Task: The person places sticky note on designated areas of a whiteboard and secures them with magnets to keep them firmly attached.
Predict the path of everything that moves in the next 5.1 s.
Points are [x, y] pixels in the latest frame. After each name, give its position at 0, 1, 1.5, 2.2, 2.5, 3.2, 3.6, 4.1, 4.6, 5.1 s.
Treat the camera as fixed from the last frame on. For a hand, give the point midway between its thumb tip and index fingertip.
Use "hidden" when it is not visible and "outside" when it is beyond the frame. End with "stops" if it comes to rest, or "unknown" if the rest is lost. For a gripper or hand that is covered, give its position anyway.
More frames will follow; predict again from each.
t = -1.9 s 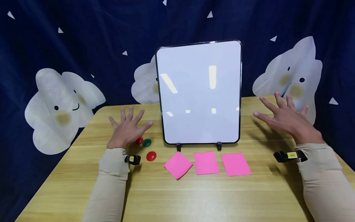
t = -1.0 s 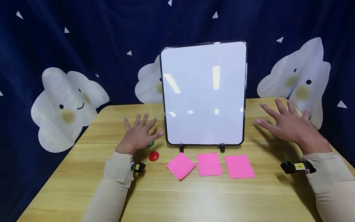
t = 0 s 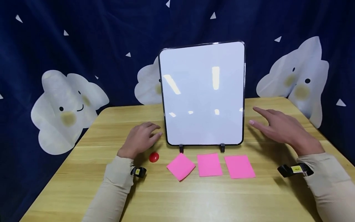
left hand: [160, 132] [160, 135] [153, 137] [154, 140] [154, 143] [153, 150] [152, 153] stops
right hand: [252, 115] [249, 143] [242, 152] [239, 159] [240, 159] [240, 162] [240, 161] [241, 161] [241, 159] [243, 155]

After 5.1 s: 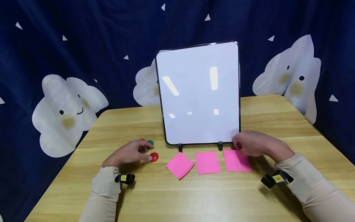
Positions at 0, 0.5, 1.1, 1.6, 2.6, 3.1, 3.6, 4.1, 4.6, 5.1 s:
pink sticky note: [237, 161] [240, 157] [239, 154] [240, 152] [239, 150] [238, 149] [237, 147] [235, 145] [234, 142] [234, 139]
right hand: [240, 152] [243, 149] [244, 147] [241, 145] [240, 142] [240, 141] [238, 138] [237, 136] [236, 134] [236, 131]

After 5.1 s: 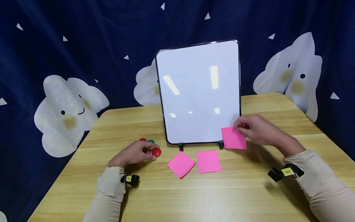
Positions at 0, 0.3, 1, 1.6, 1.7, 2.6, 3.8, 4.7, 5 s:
pink sticky note: [234, 138] [235, 136] [233, 133] [232, 129] [231, 128] [231, 122] [228, 103] [229, 97] [227, 97]
right hand: [236, 130] [236, 129] [236, 127] [236, 124] [236, 123] [236, 116] [234, 97] [238, 93] [236, 94]

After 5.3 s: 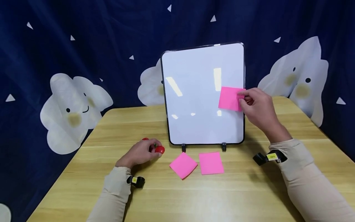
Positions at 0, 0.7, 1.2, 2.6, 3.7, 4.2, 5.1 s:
round red magnet: [160, 150] [160, 150] [160, 150] [160, 150] [160, 149] [160, 148] [159, 142]
left hand: [159, 152] [159, 152] [159, 152] [160, 152] [160, 152] [161, 149] [159, 143]

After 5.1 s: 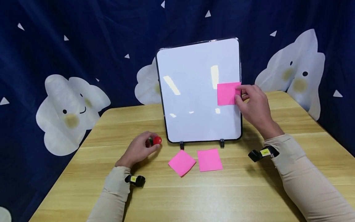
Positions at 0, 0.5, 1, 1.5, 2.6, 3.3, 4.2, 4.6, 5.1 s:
round red magnet: [157, 141] [155, 139] [156, 130] [168, 126] [186, 118] [196, 117] [210, 110] [213, 107] [217, 102]
left hand: [157, 142] [156, 140] [157, 132] [168, 129] [188, 120] [198, 118] [210, 109] [214, 107] [218, 103]

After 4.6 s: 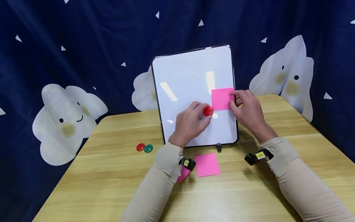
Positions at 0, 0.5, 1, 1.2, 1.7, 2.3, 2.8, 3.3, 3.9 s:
round red magnet: [208, 111] [212, 107] [213, 101] [216, 98] [219, 92] stops
left hand: [209, 112] [212, 107] [213, 101] [216, 97] [220, 92] [222, 91] [221, 91] [219, 92] [210, 105]

